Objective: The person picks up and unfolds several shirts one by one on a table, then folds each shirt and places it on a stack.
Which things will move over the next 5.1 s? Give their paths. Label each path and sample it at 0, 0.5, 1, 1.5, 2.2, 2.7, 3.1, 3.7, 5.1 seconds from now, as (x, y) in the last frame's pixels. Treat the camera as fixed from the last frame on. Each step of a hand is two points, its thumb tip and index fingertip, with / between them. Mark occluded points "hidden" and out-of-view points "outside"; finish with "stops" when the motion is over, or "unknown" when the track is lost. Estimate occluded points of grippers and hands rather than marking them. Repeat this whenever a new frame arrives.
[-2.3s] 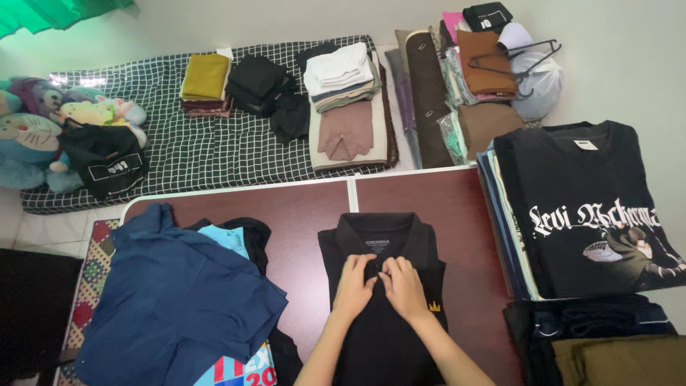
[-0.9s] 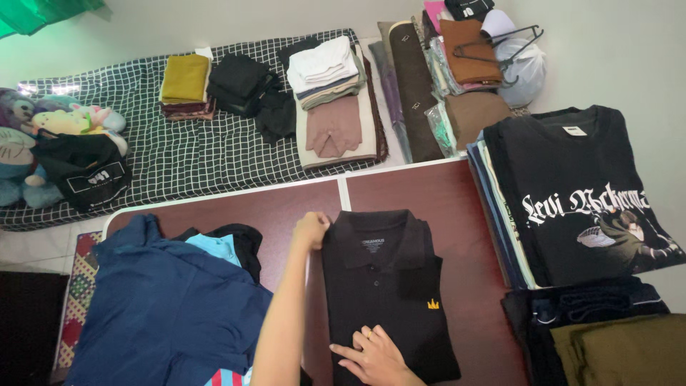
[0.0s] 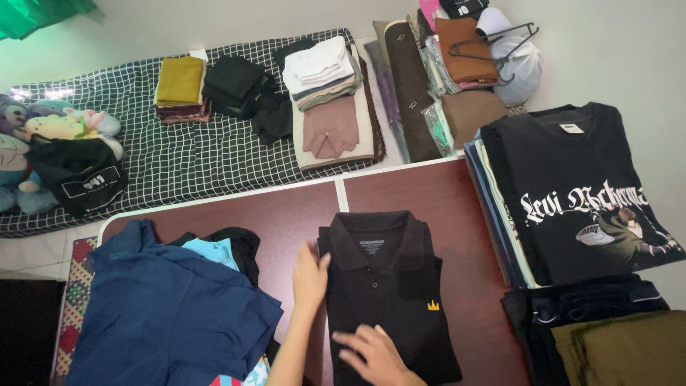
left hand: (327, 256)/(313, 245) (331, 308)/(326, 271) (338, 286)/(333, 239) (403, 224)/(411, 211) (428, 225)/(425, 215) (397, 213)/(391, 211) (403, 280)/(387, 270) (388, 271)/(377, 257) (379, 260)/(375, 247)
right hand: (344, 353)/(335, 336) (348, 247)/(338, 235) (353, 256)/(345, 234) (450, 337)/(458, 333) (449, 366)/(462, 366) (439, 356)/(446, 348) outside/(387, 376) (400, 295)/(397, 289) (392, 265)/(390, 260)

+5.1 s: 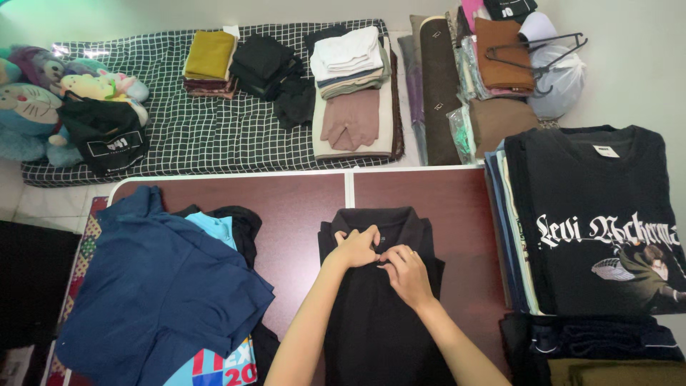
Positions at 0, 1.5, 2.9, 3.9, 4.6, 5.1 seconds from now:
left hand: (376, 257)/(373, 243) (385, 269)/(374, 252) (369, 270)/(372, 259) (372, 260)/(365, 251) (371, 261)/(358, 254) (369, 261)/(365, 250)

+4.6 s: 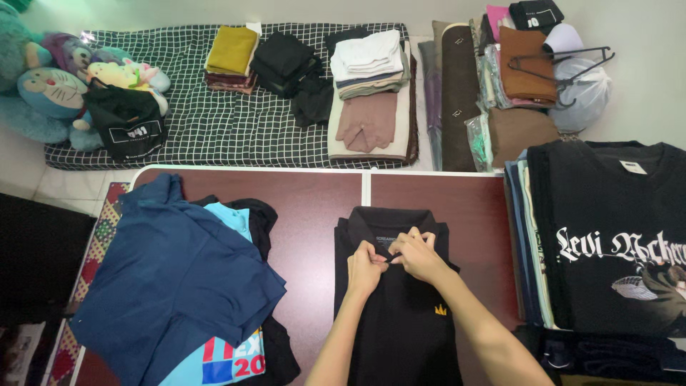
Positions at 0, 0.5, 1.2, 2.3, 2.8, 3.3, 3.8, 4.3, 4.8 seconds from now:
left hand: (385, 265)/(372, 257) (385, 265)/(382, 253) (388, 265)/(376, 253) (387, 258)/(381, 253) (386, 265)/(382, 254) (376, 261)/(384, 247) (384, 256)/(380, 255) (396, 272)/(393, 250) (395, 274)/(387, 247)
right hand: (393, 261)/(393, 254) (393, 262)/(393, 258) (396, 258)/(400, 251) (395, 267)/(400, 262) (395, 267)/(397, 265) (401, 267)/(401, 259) (397, 269)/(390, 257) (417, 260)/(416, 252) (406, 280)/(406, 251)

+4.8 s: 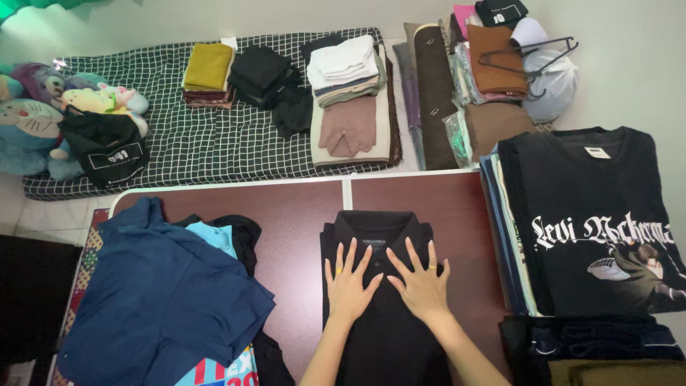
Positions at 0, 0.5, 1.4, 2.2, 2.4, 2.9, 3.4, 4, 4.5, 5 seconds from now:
left hand: (379, 275)/(369, 248) (366, 259)/(370, 248) (369, 261)/(367, 258) (372, 253)/(368, 237) (363, 242)/(355, 232) (366, 244)/(358, 225) (387, 277)/(374, 246) (345, 244)/(335, 221) (328, 210)/(323, 211) (326, 209)/(321, 206)
right hand: (390, 280)/(389, 251) (381, 264)/(381, 257) (376, 253)/(380, 254) (373, 251)/(377, 247) (375, 246)/(378, 247) (403, 249)/(405, 240) (390, 269)/(391, 242) (392, 238)/(400, 212) (328, 347)/(319, 319) (328, 347)/(319, 318)

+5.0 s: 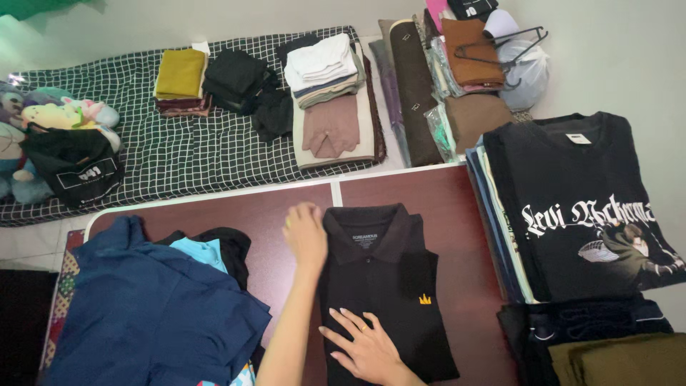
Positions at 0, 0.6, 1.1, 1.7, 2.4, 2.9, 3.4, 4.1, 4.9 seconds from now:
black polo shirt with yellow crown logo: (383, 294) (389, 291) (390, 295) (388, 302) (423, 349) (580, 342) outside (656, 217) (642, 217)
left hand: (324, 216)/(318, 213) (431, 250)/(430, 219) (394, 286)/(375, 259) (349, 305)/(321, 282) (369, 362)/(343, 293) (504, 344)/(464, 254) (623, 221)/(575, 161) (614, 283)/(546, 228) (572, 199)/(553, 157)
right hand: (334, 357)/(323, 328) (398, 361)/(401, 330) (409, 291)/(414, 264) (423, 280)/(445, 275) (454, 302)/(448, 266) (627, 291)/(609, 242) outside outside (657, 176)/(645, 150)

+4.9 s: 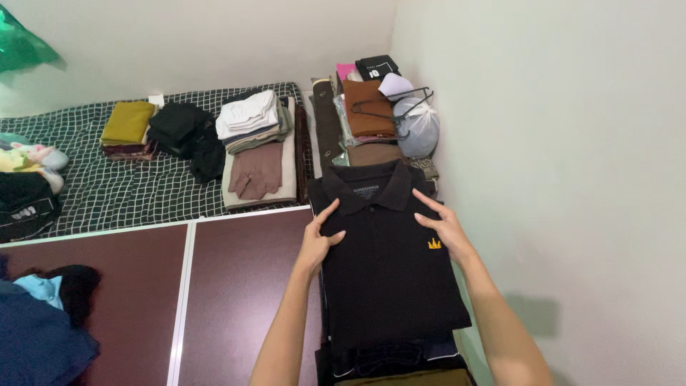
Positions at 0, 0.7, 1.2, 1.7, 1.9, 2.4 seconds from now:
left hand: (347, 234)/(335, 197) (339, 224)/(322, 184) (342, 254)/(318, 225) (395, 214)/(382, 185) (391, 218)/(381, 189) (420, 226)/(419, 198)
right hand: (416, 214)/(415, 191) (415, 202)/(419, 175) (429, 244)/(445, 221) (391, 249)/(402, 220) (382, 272)/(403, 237) (385, 284)/(419, 250)

